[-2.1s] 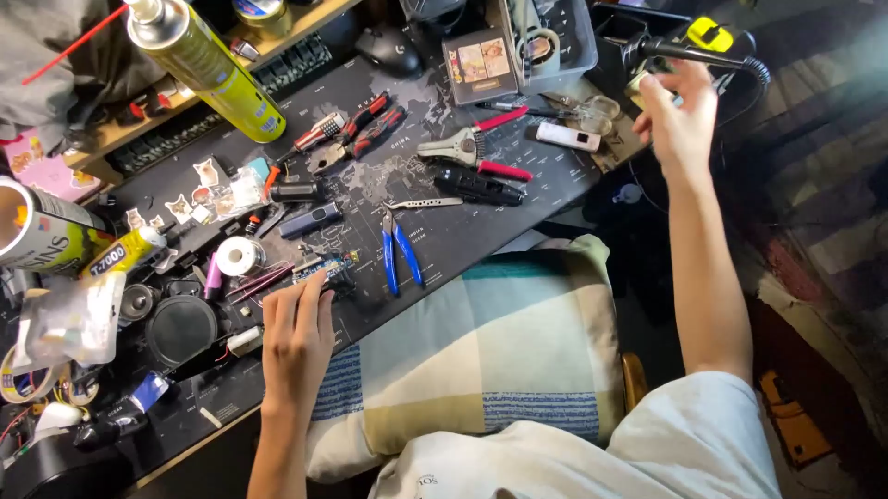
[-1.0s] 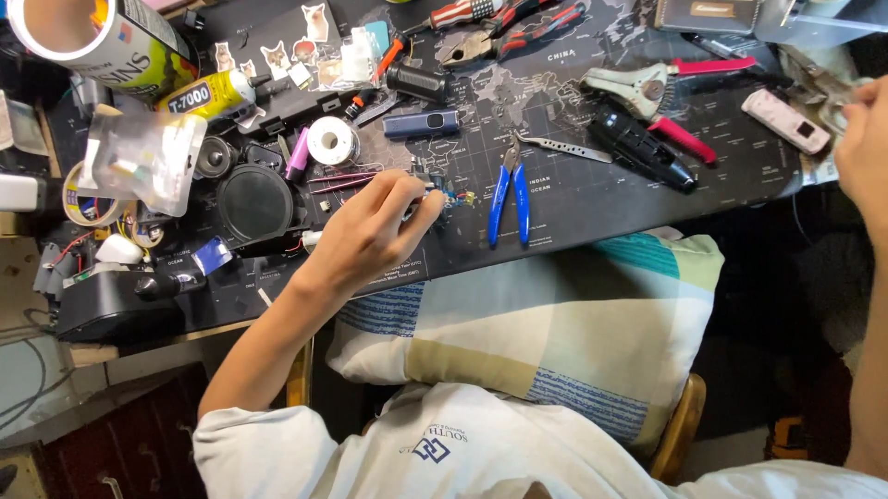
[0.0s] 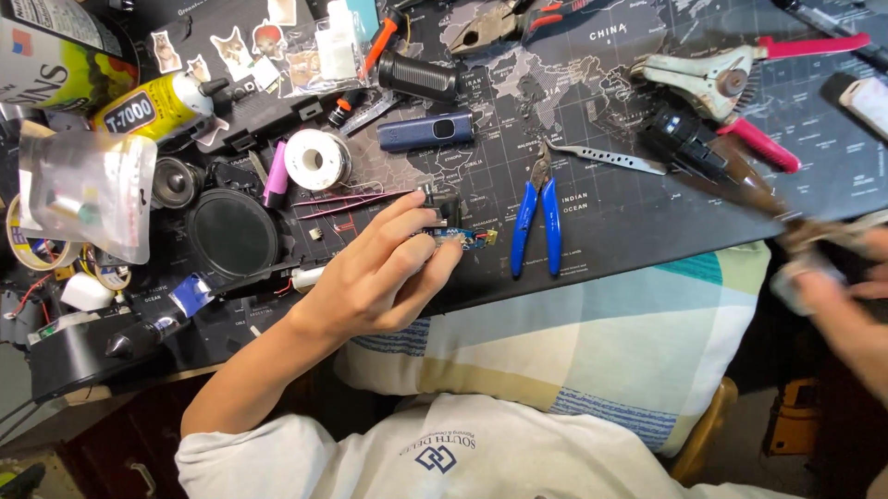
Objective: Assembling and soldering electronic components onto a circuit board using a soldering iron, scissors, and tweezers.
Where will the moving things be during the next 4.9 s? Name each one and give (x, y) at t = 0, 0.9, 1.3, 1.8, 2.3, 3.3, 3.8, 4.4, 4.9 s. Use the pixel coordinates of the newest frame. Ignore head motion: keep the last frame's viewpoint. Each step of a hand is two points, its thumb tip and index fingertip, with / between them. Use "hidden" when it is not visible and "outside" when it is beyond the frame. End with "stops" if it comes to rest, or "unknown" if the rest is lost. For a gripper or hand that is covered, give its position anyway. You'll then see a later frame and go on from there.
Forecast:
metal scissors with silver handles: (794, 233) (580, 271) (564, 264) (550, 264) (544, 263) (539, 264) (542, 266) (541, 266) (577, 244)
left hand: (446, 244)/(449, 247) (449, 245)/(455, 242) (447, 245)/(454, 244) (441, 248)/(455, 245) (449, 247)/(456, 246) (449, 249)/(456, 246) (450, 248)/(456, 247) (448, 248)/(454, 246) (394, 272)/(392, 254)
right hand: (777, 286)/(821, 233) (616, 304)/(639, 276) (598, 302)/(620, 260) (588, 298)/(608, 262) (580, 294)/(600, 262) (573, 292)/(594, 266) (576, 292)/(597, 263) (579, 292)/(597, 266) (609, 272)/(630, 252)

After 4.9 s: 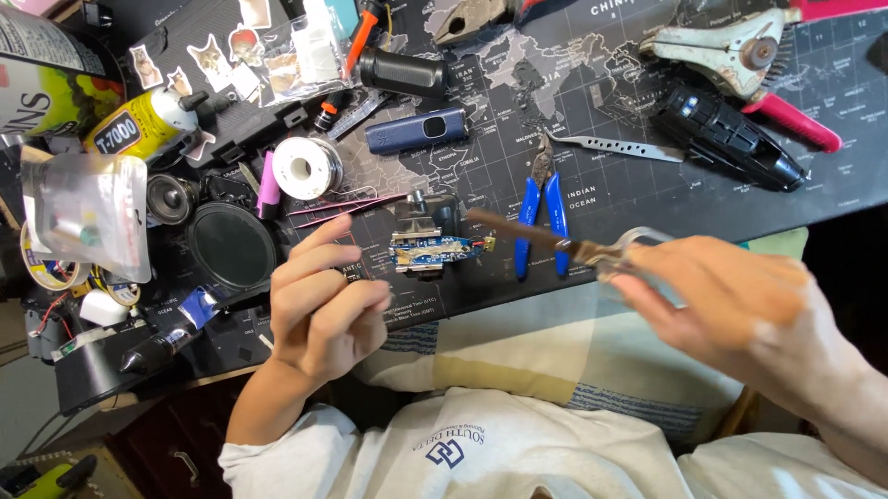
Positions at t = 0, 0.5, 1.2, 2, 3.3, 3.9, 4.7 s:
metal scissors with silver handles: (580, 251) (651, 197) (676, 215) (658, 121) (631, 71) stops
blue circuit board clamped in a small vise: (434, 251) (434, 251) (434, 251) (434, 251) (428, 248) (420, 244) (409, 248)
silver curved tweezers: (622, 147) (622, 147) (622, 147) (622, 147) (496, 148) (468, 216) (462, 231)
left hand: (378, 300)/(376, 279) (357, 307)/(359, 298) (423, 290)/(419, 279) (367, 251)/(361, 259) (463, 303)/(414, 196) (406, 247)/(405, 182) (404, 248)/(400, 199)
right hand: (614, 281)/(636, 260) (667, 212)/(688, 222) (668, 209)/(688, 222) (672, 159)/(700, 164) (512, 163)/(485, 153) (453, 206)/(454, 202) (449, 213)/(447, 205)

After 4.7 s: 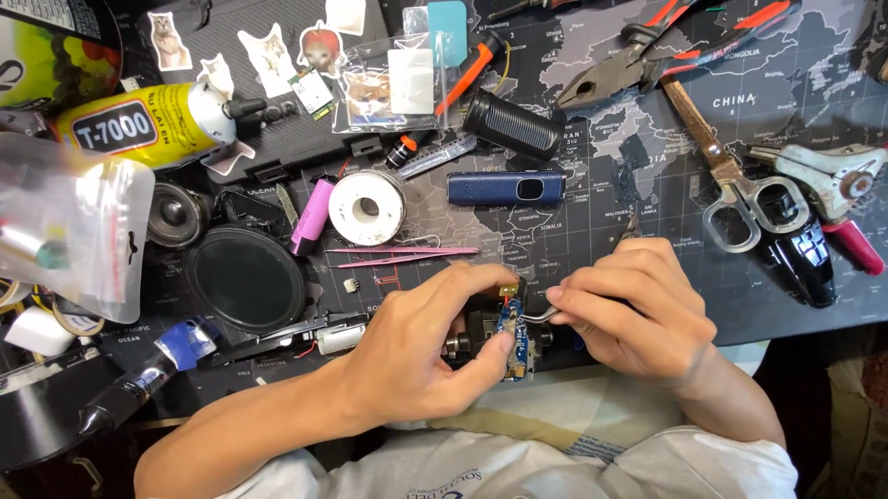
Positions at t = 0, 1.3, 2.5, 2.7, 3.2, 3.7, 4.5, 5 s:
silver curved tweezers: (552, 313) (588, 330) (563, 342) (558, 341) stops
left hand: (505, 335)/(509, 281) (515, 323)/(539, 276) (526, 349)/(538, 283) (527, 349)/(539, 288) stops
right hand: (555, 301)/(553, 291) (603, 310)/(587, 306) (560, 349)/(591, 343) stops

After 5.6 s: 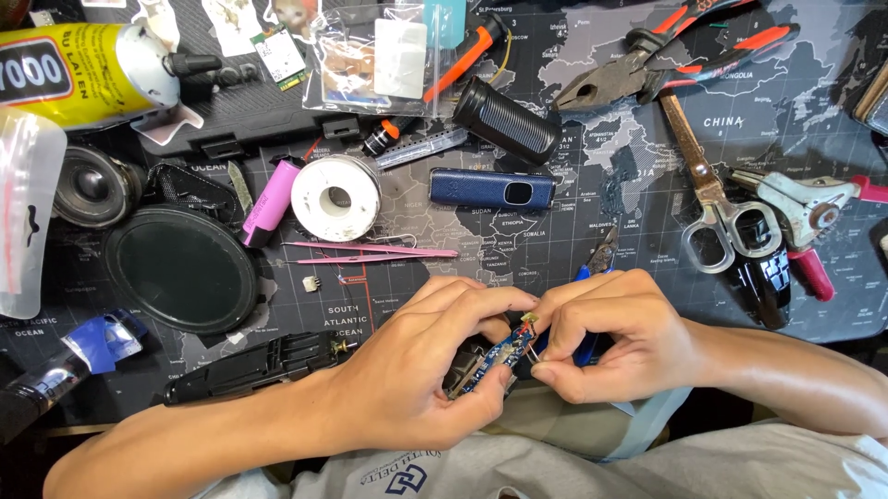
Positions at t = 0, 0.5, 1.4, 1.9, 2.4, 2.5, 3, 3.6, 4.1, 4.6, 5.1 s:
blue circuit board clamped in a small vise: (495, 360) (493, 362) (526, 345) (523, 326) stops
silver curved tweezers: (534, 356) (548, 355) (547, 298) (536, 302) stops
left hand: (505, 369)/(526, 305) (510, 363)/(533, 293) (522, 354)/(518, 265) (524, 344)/(517, 258) stops
right hand: (537, 368)/(566, 359) (550, 365)/(565, 360) (552, 297)/(557, 314) (538, 303)/(548, 321) stops

